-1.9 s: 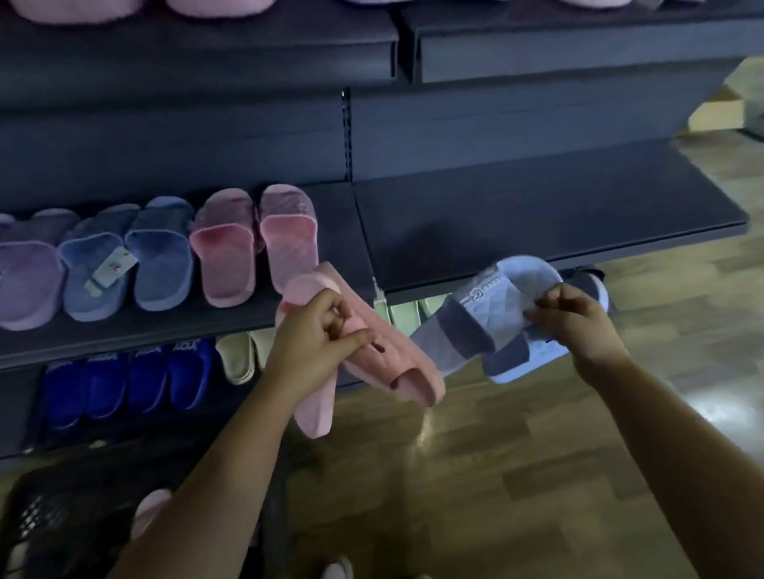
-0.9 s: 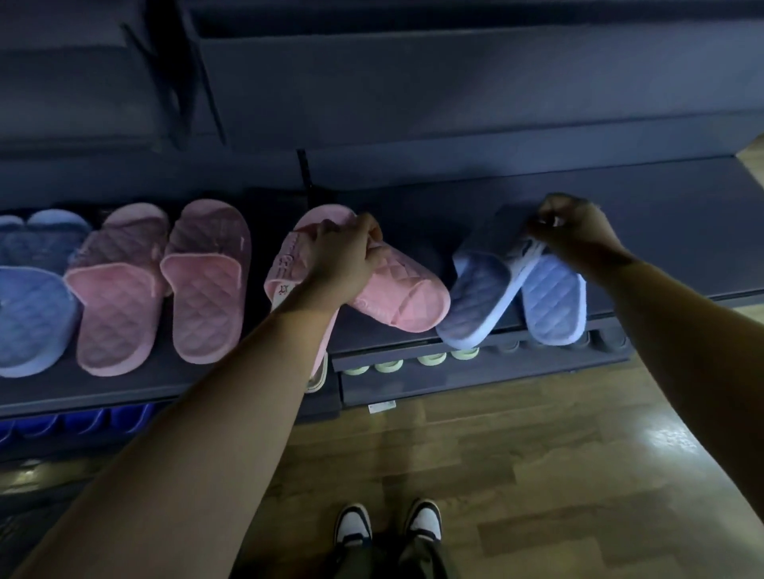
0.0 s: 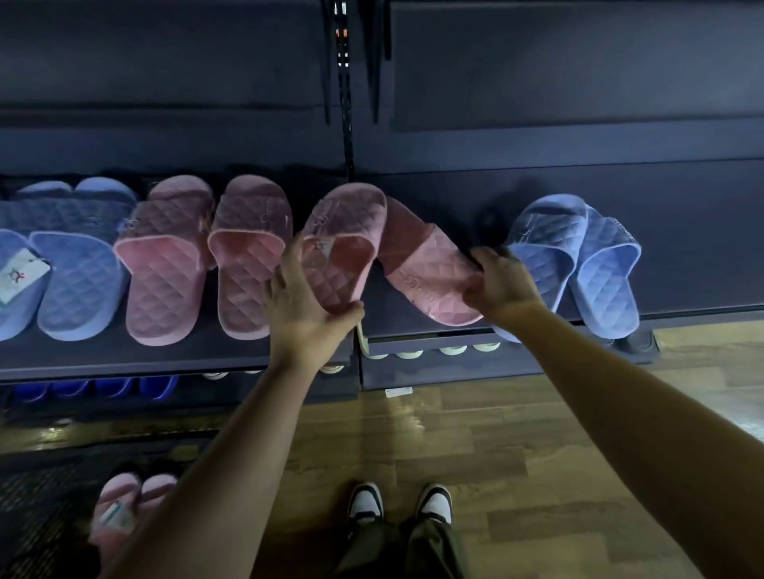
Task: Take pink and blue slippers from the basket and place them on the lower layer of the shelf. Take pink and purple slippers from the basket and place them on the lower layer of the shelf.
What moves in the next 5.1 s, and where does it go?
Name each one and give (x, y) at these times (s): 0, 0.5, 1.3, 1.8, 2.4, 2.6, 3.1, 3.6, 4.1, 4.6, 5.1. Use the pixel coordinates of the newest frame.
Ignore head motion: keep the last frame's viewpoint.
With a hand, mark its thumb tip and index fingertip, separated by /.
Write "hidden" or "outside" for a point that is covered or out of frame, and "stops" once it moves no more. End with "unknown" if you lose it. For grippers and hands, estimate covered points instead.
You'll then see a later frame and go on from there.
pink quilted slipper: (427, 265) (457, 265) (463, 270) (424, 288) (406, 261) stops
blue quilted slipper: (543, 257) (543, 257) (543, 257) (543, 257) (543, 257) (543, 257) (551, 258) (472, 250) stops
blue quilted slipper: (605, 272) (605, 272) (605, 272) (605, 272) (605, 272) (605, 272) (616, 263) (551, 248) (563, 244) (512, 301) hidden
left hand: (362, 306)/(303, 236) (355, 304)/(301, 242) (364, 308)/(314, 267) (354, 323)/(316, 283) (377, 302)/(344, 270) (472, 307)/(454, 277) (549, 332)/(521, 305) (506, 325)/(472, 299) (474, 312)/(455, 289) (217, 480)/(219, 452) outside
right hand: (469, 283)/(475, 248) (509, 253)/(512, 223) (498, 200)/(493, 193) (428, 306)/(446, 248) (459, 271)/(451, 250) (575, 280)/(563, 251) (585, 319)/(607, 296) (515, 309)/(540, 274) (516, 310)/(515, 282) (317, 423)/(305, 394) outside

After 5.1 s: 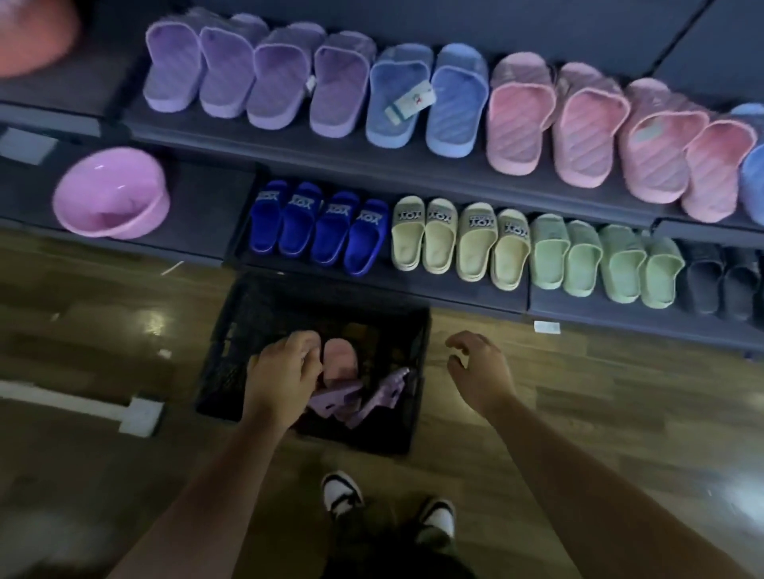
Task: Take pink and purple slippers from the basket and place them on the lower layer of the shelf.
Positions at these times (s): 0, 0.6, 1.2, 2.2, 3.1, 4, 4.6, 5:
pink quilted slipper with tag: (304, 360) (304, 360) (304, 360) (303, 374) (301, 375) (227, 280) (563, 176) outside
pink quilted slipper: (340, 364) (340, 364) (340, 364) (340, 364) (335, 364) (288, 284) (714, 202) outside
purple quilted slipper: (334, 399) (334, 399) (334, 399) (348, 392) (343, 389) (371, 325) outside outside
purple quilted slipper with tag: (380, 396) (380, 396) (380, 396) (372, 404) (368, 400) (401, 342) outside outside
left hand: (314, 353)/(313, 341) (285, 360)/(289, 352) (313, 341)/(316, 335) (322, 348)/(327, 345) (321, 358)/(328, 357) (273, 268)/(268, 280) (735, 133)/(714, 179) outside
right hand: (455, 360)/(448, 345) (386, 365)/(382, 352) (366, 386)/(358, 377) (368, 366)/(377, 359) (369, 364)/(367, 357) (426, 302)/(409, 288) outside outside

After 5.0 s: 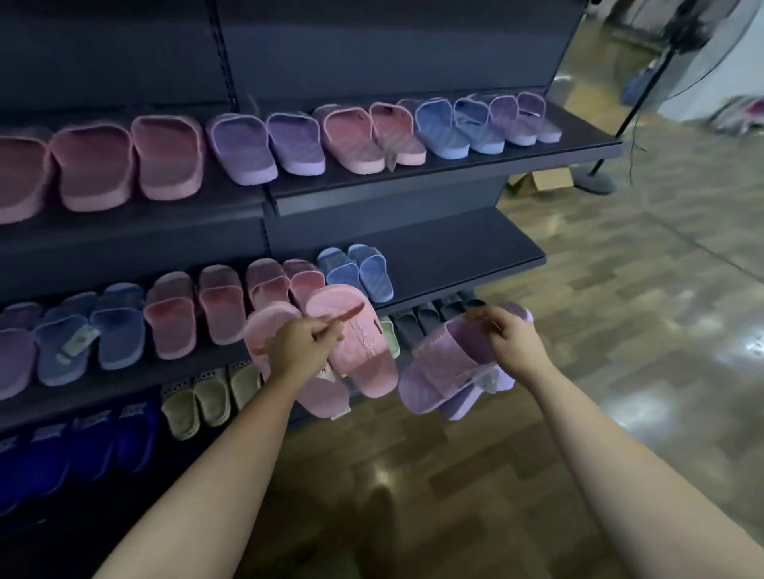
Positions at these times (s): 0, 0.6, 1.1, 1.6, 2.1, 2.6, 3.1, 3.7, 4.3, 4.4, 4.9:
pink quilted slipper with tag: (292, 361) (410, 284) (435, 258) (420, 269) (420, 269) (408, 257) stops
pink quilted slipper: (355, 340) (450, 274) (469, 251) (452, 258) (451, 256) (439, 250) stops
purple quilted slipper: (448, 361) (505, 279) (503, 251) (480, 253) (482, 247) (482, 247) (482, 247) (463, 249) (461, 248) (463, 247) (470, 251)
purple quilted slipper with tag: (483, 380) (535, 274) (522, 237) (504, 240) (502, 225) (502, 225) (502, 225) (490, 225) (481, 239) (482, 238) (488, 240)
left hand: (339, 324)/(342, 339) (440, 269)/(436, 271) (455, 241)/(452, 248) (434, 244)/(429, 248) (431, 240)/(422, 238) (414, 246)/(408, 247) (465, 240)/(457, 236) (451, 247)/(444, 236) (451, 246)/(444, 232) (456, 245)/(445, 232) (499, 219)/(493, 218)
right hand: (490, 326)/(467, 315) (526, 252)/(514, 250) (505, 220)/(495, 225) (475, 214)/(466, 219) (459, 260)/(447, 251) (443, 248)/(437, 244) (501, 227)/(497, 223) (507, 245)/(506, 238) (491, 264)/(487, 259) (489, 261)/(486, 260) (521, 223)/(515, 224)

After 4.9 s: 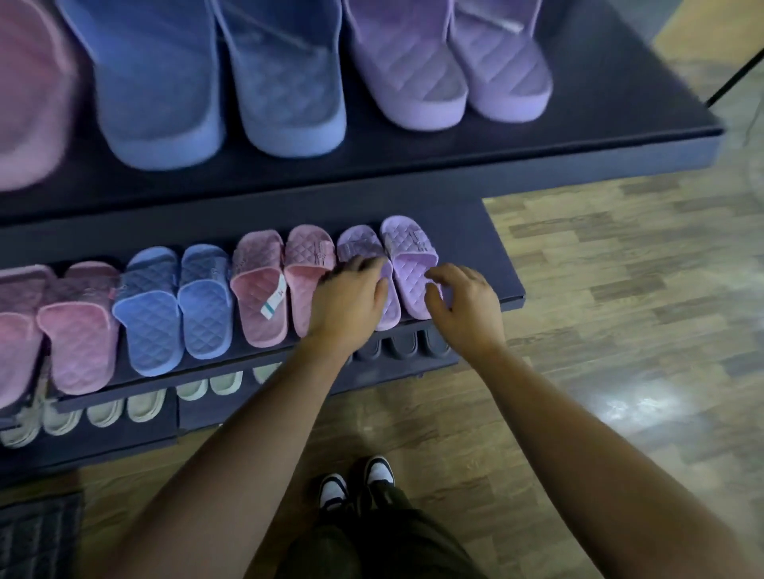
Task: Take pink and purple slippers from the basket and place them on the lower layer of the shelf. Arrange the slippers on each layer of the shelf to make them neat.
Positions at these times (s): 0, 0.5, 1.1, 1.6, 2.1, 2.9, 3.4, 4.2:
purple quilted slipper with tag: (501, 54) (501, 54) (510, 20) (517, 40) stops
purple quilted slipper: (406, 57) (406, 57) (409, 21) (426, 39) stops
blue quilted slipper with tag: (286, 72) (286, 72) (286, 72) (286, 72) (290, 40) (308, 46) stops
blue quilted slipper: (153, 78) (153, 78) (153, 78) (153, 78) (161, 51) (178, 60) stops
pink quilted slipper: (30, 90) (30, 90) (30, 90) (30, 90) (30, 90) (3, 64) (18, 54) outside
left hand: (383, 274)/(381, 262) (477, 116)/(470, 93) (484, 108)/(444, 97) (425, 56)/(394, 30) (234, 171)/(210, 113) outside outside outside
right hand: (431, 287)/(427, 278) (544, 106)/(534, 104) (511, 104)/(515, 70) (462, 102)/(445, 65) (284, 155)/(287, 101) outside outside outside

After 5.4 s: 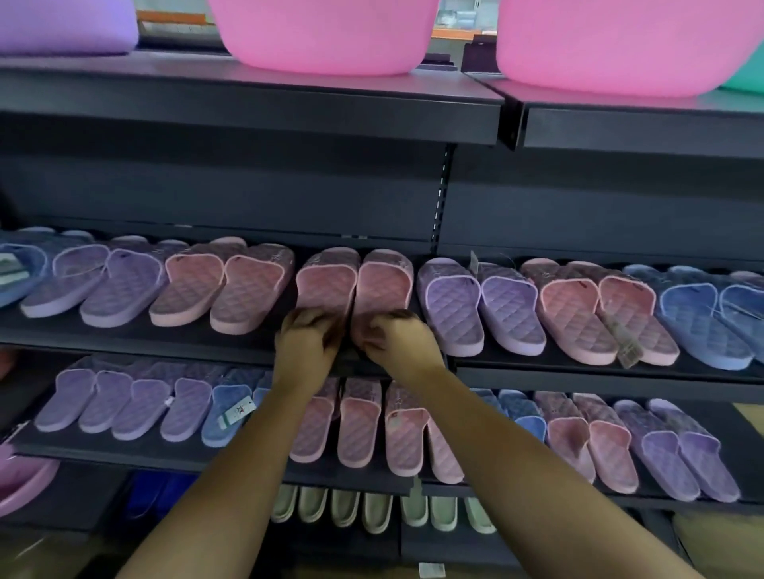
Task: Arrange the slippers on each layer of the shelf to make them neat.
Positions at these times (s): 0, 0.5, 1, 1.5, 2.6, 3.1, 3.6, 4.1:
purple quilted slipper: (125, 283) (125, 283) (125, 283) (125, 283) (105, 276) (125, 279) (103, 285) (103, 285)
purple quilted slipper with tag: (67, 277) (67, 277) (67, 277) (67, 277) (42, 271) (87, 272) (55, 277) (55, 277)
left hand: (338, 332)/(335, 327) (326, 369)/(326, 351) (268, 454)/(271, 410) (137, 377)/(150, 344) (81, 299)/(93, 283) (79, 315)/(94, 293) outside outside
right hand: (365, 345)/(369, 333) (392, 364)/(387, 337) (367, 434)/(365, 399) (231, 378)/(242, 346) (127, 320)/(135, 302) (99, 319)/(113, 312) outside outside

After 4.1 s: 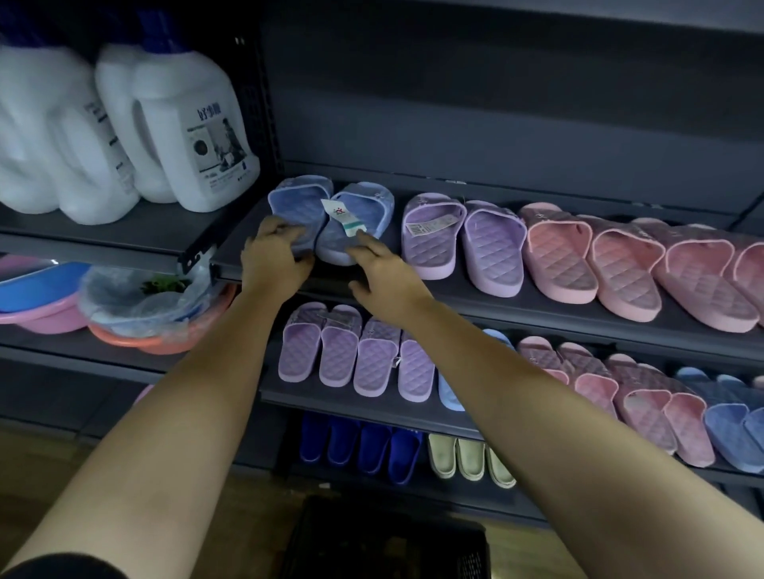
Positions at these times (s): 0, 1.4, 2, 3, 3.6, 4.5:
blue quilted slipper with tag: (459, 369) (459, 369) (459, 369) (459, 369) (463, 370) (479, 379)
pink quilted slipper: (543, 361) (543, 361) (543, 361) (543, 361) (543, 361) (551, 383)
left hand: (310, 260)/(305, 238) (307, 377)/(300, 358) (313, 383)/(313, 362) (391, 406)/(386, 381) (470, 414)/(462, 396) (578, 435)/(560, 409)
right hand: (354, 282)/(348, 244) (336, 387)/(336, 361) (366, 396)/(366, 377) (433, 396)/(432, 385) (491, 417)/(501, 400) (594, 435)/(598, 407)

